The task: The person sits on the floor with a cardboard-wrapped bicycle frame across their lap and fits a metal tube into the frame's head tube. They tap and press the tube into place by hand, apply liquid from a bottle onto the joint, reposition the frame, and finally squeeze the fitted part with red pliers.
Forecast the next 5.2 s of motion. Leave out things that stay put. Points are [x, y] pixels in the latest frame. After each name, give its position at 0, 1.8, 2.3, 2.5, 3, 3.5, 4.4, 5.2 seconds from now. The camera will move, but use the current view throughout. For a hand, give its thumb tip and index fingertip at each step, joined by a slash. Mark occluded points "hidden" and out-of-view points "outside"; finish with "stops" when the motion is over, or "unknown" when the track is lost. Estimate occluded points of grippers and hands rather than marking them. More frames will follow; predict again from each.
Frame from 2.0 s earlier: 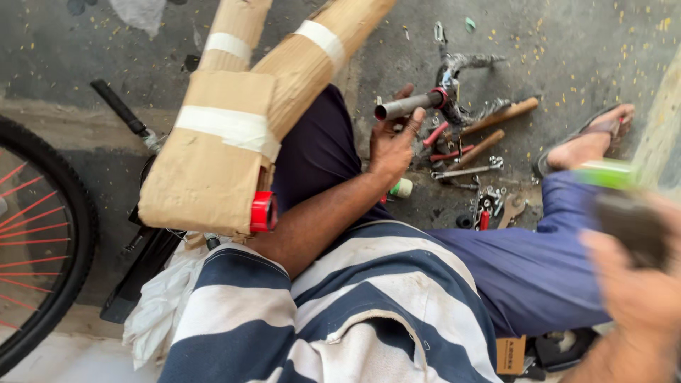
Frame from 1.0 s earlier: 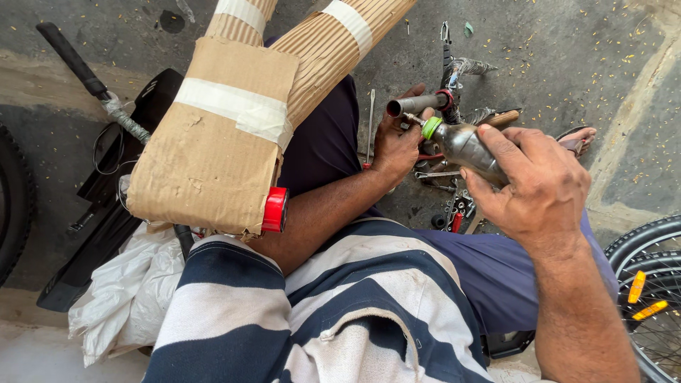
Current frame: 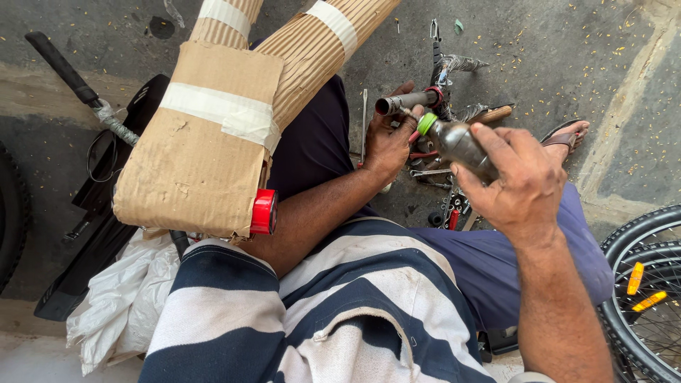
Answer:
black bicycle fork with metal steerer tube: [436, 96] [414, 97] [436, 96] [440, 92] [518, 91] [571, 103] [576, 86] [577, 79]
left hand: [419, 110]/[411, 83] [386, 105]/[378, 82] [409, 119]/[405, 96] [415, 122]/[408, 94] [511, 106]/[521, 73] [579, 107]/[588, 75] [580, 88]/[597, 63] [582, 85]/[593, 58]
right hand: [458, 167]/[477, 130] [498, 291]/[534, 287] [398, 149]/[427, 91] [404, 152]/[435, 93] [495, 157]/[567, 112] [581, 145]/[672, 104] [601, 133]/[663, 98] [585, 122]/outside

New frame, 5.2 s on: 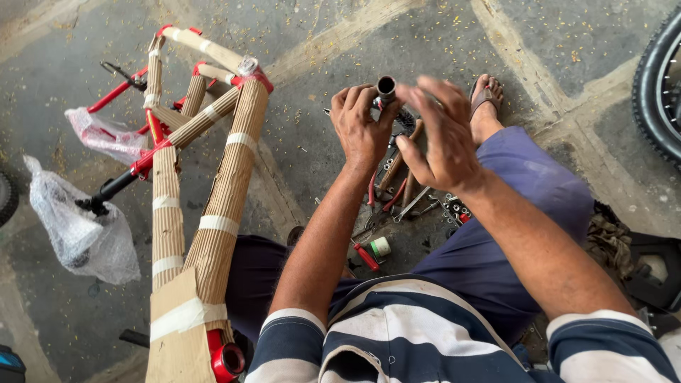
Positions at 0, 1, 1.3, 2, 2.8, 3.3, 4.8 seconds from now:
black bicycle fork with metal steerer tube: [387, 104] [324, 80] [274, 102] [290, 121] [343, 100] [346, 135] [323, 139]
left hand: [395, 104]/[381, 90] [293, 77]/[301, 72] [227, 115]/[225, 122] [220, 125]/[219, 131] [300, 88]/[304, 81] [357, 121]/[340, 112] [328, 146]/[309, 117]
right hand: [394, 135]/[402, 84] [550, 190]/[603, 159] [502, 317]/[507, 314] [467, 381]/[475, 376] [513, 360]/[521, 359] [603, 290]/[607, 292] [346, 146]/[334, 101]

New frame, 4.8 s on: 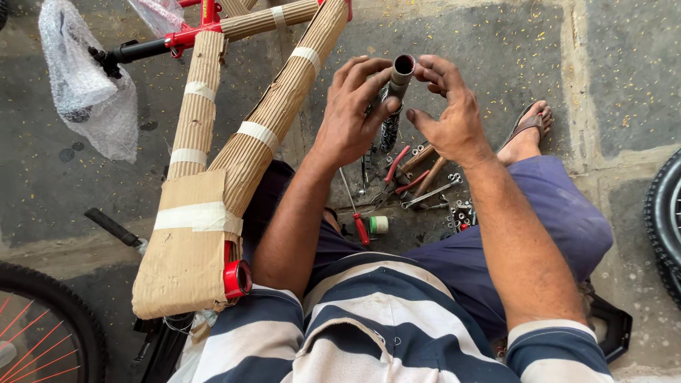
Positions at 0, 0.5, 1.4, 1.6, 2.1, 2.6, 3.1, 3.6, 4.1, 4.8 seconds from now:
black bicycle fork with metal steerer tube: [394, 96] [393, 99] [391, 98] [392, 99] [395, 98] [392, 104] [407, 87] [413, 203] [400, 206] [315, 242]
ball bearing ring: hidden [395, 96] hidden hidden hidden hidden [404, 80] [395, 203] [382, 205] [292, 244]
left hand: [395, 106]/[392, 65] [403, 100]/[400, 65] [401, 101]/[397, 66] [401, 101]/[396, 66] [403, 100]/[398, 67] [407, 98]/[397, 63] [350, 267]/[352, 245] [202, 296]/[221, 245] [200, 306]/[205, 230] [212, 286]/[197, 221]
right hand: [410, 113]/[425, 60] [386, 113]/[404, 67] [403, 134]/[420, 79] [388, 155]/[426, 107] [384, 158]/[418, 111] [378, 144]/[396, 114] [416, 124]/[422, 110] [427, 226]/[418, 187] [418, 228]/[415, 190] [336, 273]/[338, 231]

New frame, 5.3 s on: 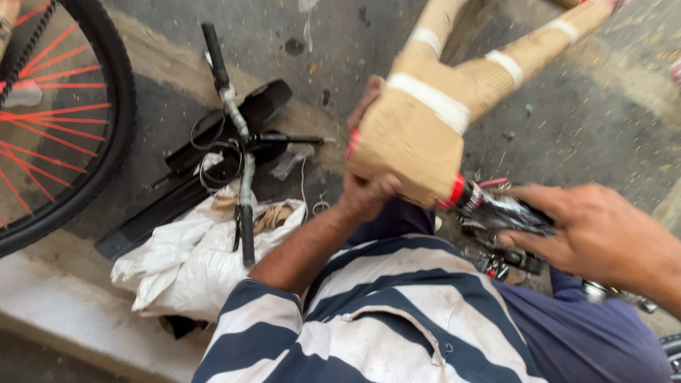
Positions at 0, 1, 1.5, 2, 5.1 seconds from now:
cardboard-wrapped red bicycle frame: [479, 83] [663, 42] [676, 32] [653, 22] hidden
black bicycle fork with metal steerer tube: [492, 207] [551, 235] [535, 219] [531, 181] [483, 211]
left hand: [399, 185]/[376, 92] outside outside outside unknown
right hand: [501, 239]/[508, 199] [545, 263]/[550, 239] [522, 244]/[528, 224] [520, 203]/[523, 185] [483, 208]/[486, 195]

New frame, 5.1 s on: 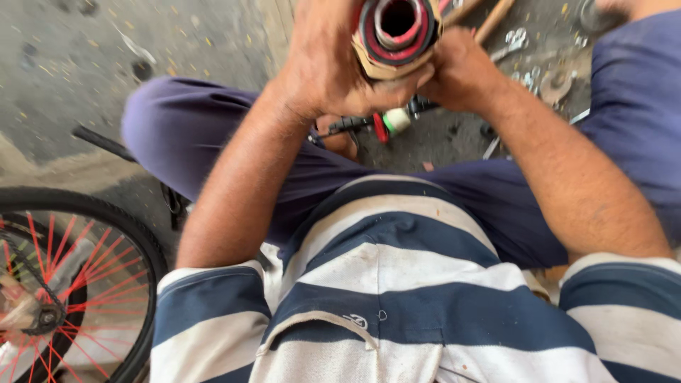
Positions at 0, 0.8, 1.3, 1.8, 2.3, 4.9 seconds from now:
right hand: [411, 83]/[402, 66] outside [397, 166]/outside outside [445, 156]/outside [463, 264]/[466, 271]

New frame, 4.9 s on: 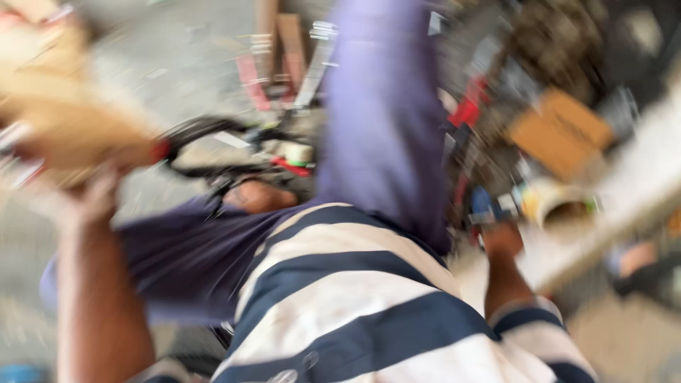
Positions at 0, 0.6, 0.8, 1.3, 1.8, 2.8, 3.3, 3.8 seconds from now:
cardboard-wrapped red bicycle frame: hidden outside outside outside outside [74, 84] [80, 79] [74, 79]
silver threaded headset ring: hidden outside [122, 66] [100, 84] [63, 106] [36, 160] stops
dark metal spacer ring: hidden hidden hidden hidden hidden hidden [436, 170] [415, 128]
right hand: [486, 221]/[495, 226] [398, 1]/outside [118, 56]/[103, 44] [75, 75]/[59, 31] [46, 128]/[12, 103] [488, 126]/[503, 120] [448, 175]/[453, 170] [409, 127]/[415, 120]

